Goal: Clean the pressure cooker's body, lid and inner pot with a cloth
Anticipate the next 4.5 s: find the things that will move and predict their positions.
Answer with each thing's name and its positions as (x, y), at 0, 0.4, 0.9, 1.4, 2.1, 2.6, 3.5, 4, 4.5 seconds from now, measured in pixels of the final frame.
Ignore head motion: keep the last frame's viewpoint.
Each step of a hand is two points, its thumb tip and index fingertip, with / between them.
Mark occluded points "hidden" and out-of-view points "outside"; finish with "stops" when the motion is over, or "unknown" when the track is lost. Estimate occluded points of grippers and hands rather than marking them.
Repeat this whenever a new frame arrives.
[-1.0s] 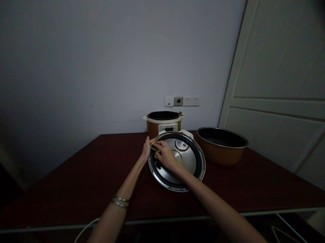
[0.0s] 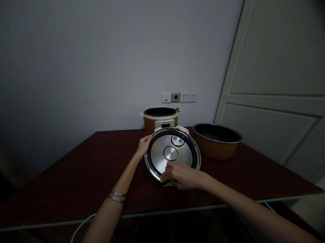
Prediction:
yellow and black cloth: (166, 181) (172, 172) (185, 136) (193, 160) (173, 168) (154, 174) (155, 136) (150, 146) (150, 159)
left hand: (153, 135)/(154, 136) (153, 136)/(154, 136) (153, 136)/(155, 136) (152, 136)/(154, 136) (152, 136)/(154, 138) (145, 134)/(153, 137) (146, 136)/(153, 138) (145, 139)/(147, 142) (147, 134)/(153, 138)
right hand: (173, 181)/(165, 185) (182, 170)/(169, 172) (189, 140)/(186, 141) (197, 166)/(195, 167) (170, 189)/(170, 187) (156, 179)/(150, 174) (157, 139)/(153, 134) (152, 150)/(147, 143) (153, 163)/(146, 157)

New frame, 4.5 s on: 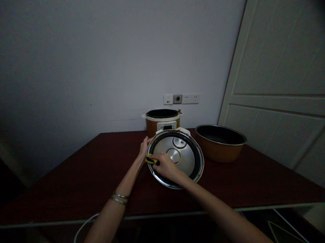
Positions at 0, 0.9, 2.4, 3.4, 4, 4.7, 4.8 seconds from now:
yellow and black cloth: (152, 161) (168, 183) (163, 136) (192, 156) (175, 172) (170, 167) (171, 163)
left hand: (149, 136)/(155, 140) (150, 135)/(152, 139) (157, 133)/(157, 139) (155, 134)/(154, 141) stops
right hand: (155, 165)/(148, 158) (170, 187)/(161, 182) (166, 141)/(161, 138) (195, 161)/(194, 161) (178, 175)/(177, 174) (178, 172)/(164, 170) (181, 167)/(167, 163)

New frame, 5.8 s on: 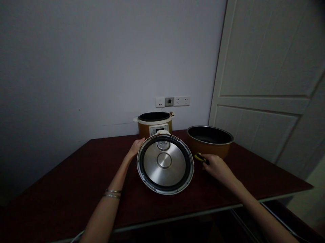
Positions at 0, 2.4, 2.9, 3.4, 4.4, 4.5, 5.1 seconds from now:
white and steel pressure cooker lid: (166, 163) (145, 145) (134, 145) (134, 150) (135, 169) (136, 171) (139, 175)
yellow and black cloth: (201, 158) (207, 170) stops
left hand: (145, 138)/(145, 146) (112, 142)/(118, 136) (101, 154)/(104, 146) (103, 162)/(103, 157) (106, 173)/(112, 168) (106, 175)/(113, 169) (105, 177)/(113, 170)
right hand: (205, 161)/(199, 156) (172, 150)/(165, 139) (161, 150)/(157, 138) (164, 158)/(155, 146) (164, 164)/(155, 156) (164, 164)/(155, 157) (168, 166)/(157, 160)

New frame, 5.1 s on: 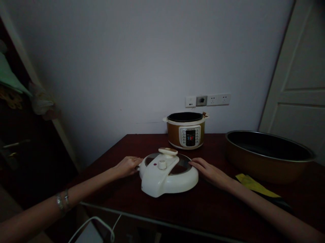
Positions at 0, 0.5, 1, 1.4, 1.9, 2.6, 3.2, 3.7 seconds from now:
white and steel pressure cooker lid: (169, 173) (170, 174) (165, 173) (152, 161) (147, 162) stops
left hand: (139, 168)/(145, 164) (140, 167)/(145, 164) (138, 167)/(143, 162) (124, 162)/(130, 153) (107, 174)/(111, 171) (108, 172)/(110, 173) (116, 166)/(119, 162) (156, 148)/(155, 143)
right hand: (200, 171)/(188, 163) (180, 150)/(176, 141) (161, 154)/(161, 149) (149, 146)/(149, 138) (144, 150)/(144, 143) (143, 154)/(144, 146) (144, 153)/(146, 141) (183, 161)/(179, 150)

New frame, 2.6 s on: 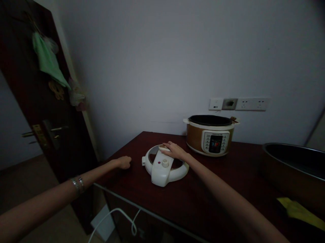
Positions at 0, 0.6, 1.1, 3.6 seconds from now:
white and steel pressure cooker lid: (166, 164) (167, 164) (167, 164) (156, 157)
left hand: (127, 164)/(129, 165) (135, 159)/(137, 156) (176, 148)/(174, 143) (268, 134)/(266, 137)
right hand: (162, 152)/(162, 144) (164, 151)/(165, 139) (210, 167)/(204, 154) outside

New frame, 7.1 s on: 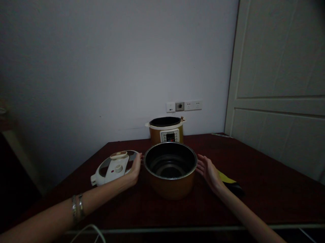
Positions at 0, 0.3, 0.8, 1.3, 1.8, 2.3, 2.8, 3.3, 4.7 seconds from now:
yellow and black cloth: (229, 183) (229, 183) (216, 176) (212, 146) (170, 112) (166, 115) (164, 117) (166, 120) (166, 125)
left hand: (143, 156)/(147, 159) (141, 141)/(146, 143) (149, 131)/(152, 132) (149, 127)/(152, 127) (165, 127)/(166, 123) (164, 128)/(166, 124) (160, 122)/(162, 120) (161, 128)/(163, 123) (159, 136)/(163, 128)
right hand: (202, 155)/(194, 154) (204, 162)/(201, 158) (213, 180)/(211, 169) (209, 151)/(210, 140) (168, 122)/(170, 107) (164, 129)/(165, 114) (168, 126)/(165, 122) (169, 130)/(169, 126) (173, 127)/(173, 125)

